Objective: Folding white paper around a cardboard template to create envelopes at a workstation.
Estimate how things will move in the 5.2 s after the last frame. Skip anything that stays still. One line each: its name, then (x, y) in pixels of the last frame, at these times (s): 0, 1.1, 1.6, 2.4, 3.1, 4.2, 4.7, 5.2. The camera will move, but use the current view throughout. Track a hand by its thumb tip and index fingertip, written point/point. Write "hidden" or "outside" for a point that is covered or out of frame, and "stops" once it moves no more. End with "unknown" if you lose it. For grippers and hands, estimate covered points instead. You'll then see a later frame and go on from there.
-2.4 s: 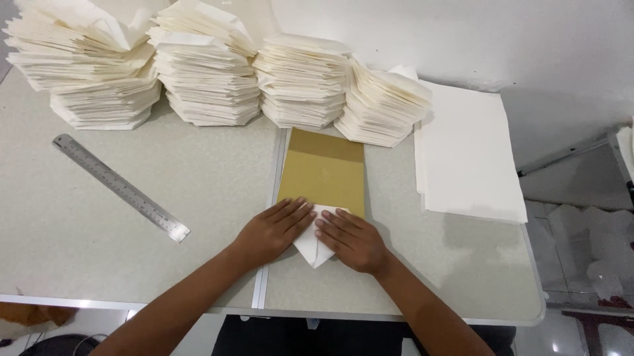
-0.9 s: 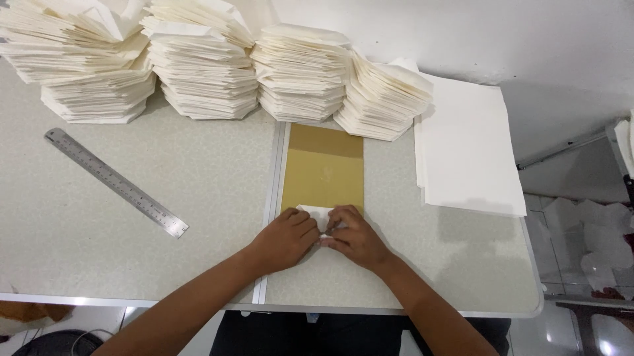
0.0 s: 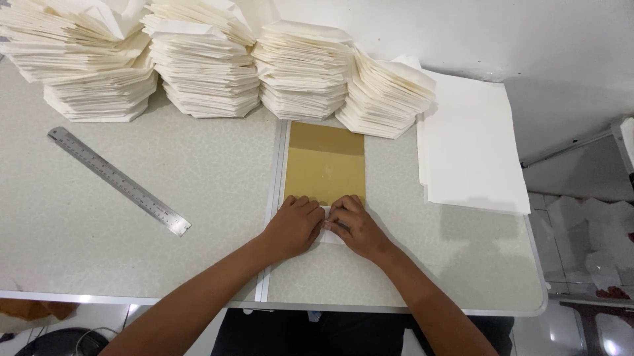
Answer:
tan cardboard template: (325, 174) (326, 172) (325, 169) (326, 173) (325, 172) (339, 197) (339, 202) (355, 173)
folded white paper envelope: (325, 225) (330, 221) (316, 211) (330, 223) (330, 230) (326, 258) (321, 255) (298, 179)
left hand: (321, 222)/(319, 220) (323, 216)/(321, 201) (313, 215)/(313, 204) (322, 218)/(322, 206) (320, 225)/(321, 214) (322, 256)/(338, 226) (317, 257)/(319, 190) (295, 185)/(292, 190)
right hand: (326, 223)/(330, 226) (333, 237)/(335, 193) (292, 234)/(313, 177) (331, 224)/(341, 210) (329, 225)/(335, 225) (339, 241)/(341, 234) (351, 171)/(379, 154) (396, 152)/(410, 166)

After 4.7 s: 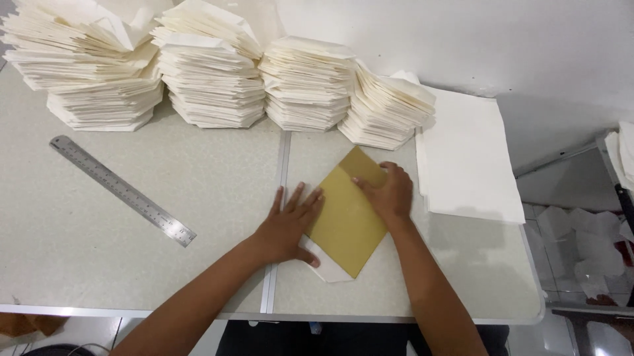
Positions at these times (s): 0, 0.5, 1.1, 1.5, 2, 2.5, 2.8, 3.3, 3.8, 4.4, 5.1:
tan cardboard template: (347, 212) (365, 181) (379, 177) (368, 197) (369, 198) (389, 177) stops
folded white paper envelope: (325, 265) (302, 189) (285, 172) (266, 192) (332, 256) (326, 261) (325, 259) (328, 260) (330, 259) (319, 256) (319, 255)
left hand: (323, 267)/(324, 199) (299, 195)/(297, 199) (230, 168)/(243, 169) (214, 155)/(228, 159) (310, 203)/(311, 201) (307, 199)/(302, 199) (306, 203)/(301, 203) (303, 208)/(299, 206) (308, 211)/(305, 207) (307, 202)/(304, 202) (308, 202)/(305, 203)
right hand: (354, 181)/(380, 165) (398, 163)/(411, 177) (417, 162)/(427, 176) (389, 171)/(411, 178) (366, 184)/(383, 178) (316, 228)/(314, 207) (317, 222)/(325, 193) (328, 207)/(332, 201) (338, 198)/(338, 204) (332, 201)/(334, 204) (331, 200)/(332, 204)

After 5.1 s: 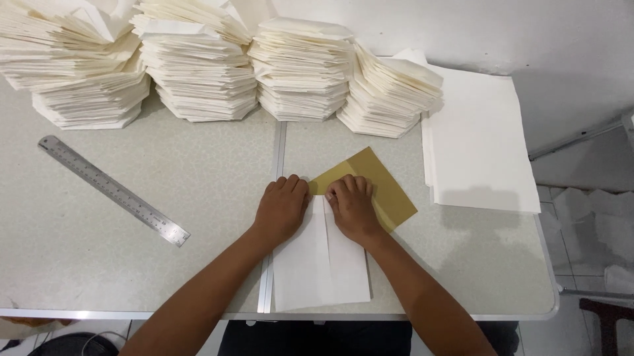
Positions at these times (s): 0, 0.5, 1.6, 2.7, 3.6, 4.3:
folded white paper envelope: (319, 251) (322, 251) (320, 252) (320, 236) (319, 234) (360, 182)
left hand: (306, 196)/(303, 197) (307, 194)/(304, 194) (310, 189)/(290, 174) (289, 175)/(301, 187) (278, 166)/(293, 177) (254, 155)/(280, 167)
right hand: (330, 193)/(332, 198) (324, 195)/(336, 188) (328, 214)/(342, 193) (342, 191)/(339, 185) (338, 194)/(340, 191) (373, 201)/(372, 204)

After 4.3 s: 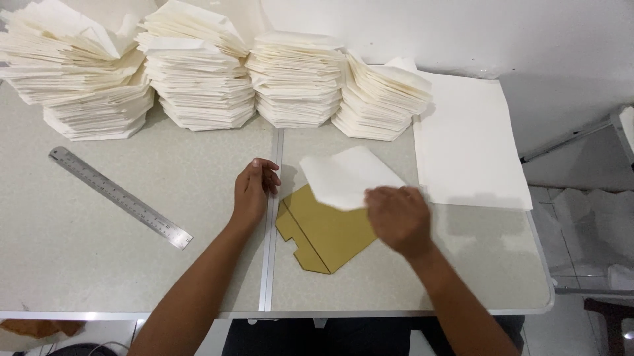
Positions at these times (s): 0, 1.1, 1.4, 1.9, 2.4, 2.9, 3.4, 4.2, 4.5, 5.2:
folded white paper envelope: (351, 178) (384, 67) stops
left hand: (253, 159)/(279, 171) (259, 161)/(284, 175) (260, 162)/(284, 175) (262, 161)/(286, 176) (264, 161)/(287, 175) (264, 163)/(287, 177) (266, 161)/(288, 177) (267, 162)/(289, 177) (289, 175)/(295, 181) (316, 212)/(322, 201)
right hand: (366, 199)/(366, 202) (409, 88)/(402, 84) (461, 82)/(447, 79) (431, 75)/(417, 72) (427, 68)/(422, 64) (364, 45)/(374, 46) (339, 75)/(360, 68) (409, 63)/(414, 71) (442, 88)/(440, 93) (430, 155)/(446, 160)

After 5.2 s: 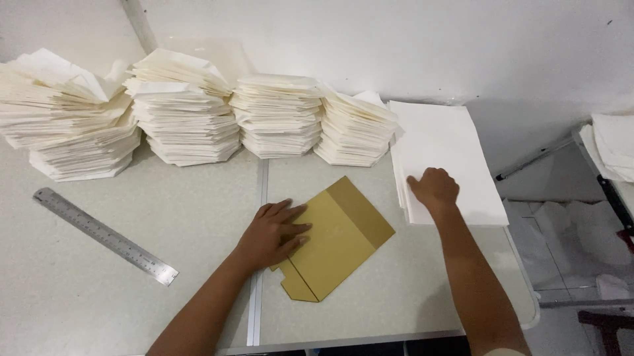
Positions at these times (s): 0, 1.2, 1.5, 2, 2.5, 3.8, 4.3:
tan cardboard template: (331, 239) (331, 239) (331, 239) (331, 239) (331, 239) (387, 211) (463, 162)
flat white paper sheet: (446, 160) (443, 162) (447, 162) (387, 142) (212, 221) (260, 228) (276, 247)
left hand: (302, 239)/(308, 228) (303, 238)/(307, 228) (304, 239)/(308, 227) (287, 220)/(294, 209) (246, 202)/(268, 197) (208, 190)/(259, 181) (191, 186)/(263, 178)
right hand: (409, 178)/(425, 182) (469, 184)/(494, 180) (502, 179)/(496, 188) (424, 200)/(420, 195) (302, 274)/(295, 268) (421, 209)/(421, 183) (541, 150)/(557, 147)

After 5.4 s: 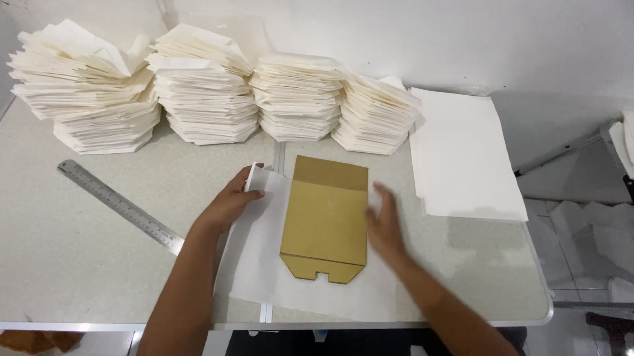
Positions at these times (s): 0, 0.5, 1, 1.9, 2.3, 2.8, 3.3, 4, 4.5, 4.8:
tan cardboard template: (326, 218) (341, 211) (339, 213) (332, 209) (331, 210) (330, 210) (330, 206) (330, 202) (329, 205) (328, 207)
flat white paper sheet: (267, 247) (287, 242) (284, 243) (318, 281) stops
left hand: (262, 193)/(260, 165) (268, 200)/(268, 171) (263, 194)/(264, 166) (303, 234)/(294, 186) (305, 255)/(294, 185) (301, 255)/(293, 185) (301, 254)/(291, 183) (302, 243)/(288, 181) (299, 250)/(291, 182) (298, 252)/(291, 183)
right hand: (368, 207)/(377, 185) (385, 219)/(381, 189) (383, 227)/(374, 192) (360, 235)/(359, 193) (378, 220)/(385, 191) (370, 227)/(364, 200) (377, 198)/(366, 179) (370, 171)/(368, 176) (368, 176)/(367, 166) (370, 178)/(368, 167)

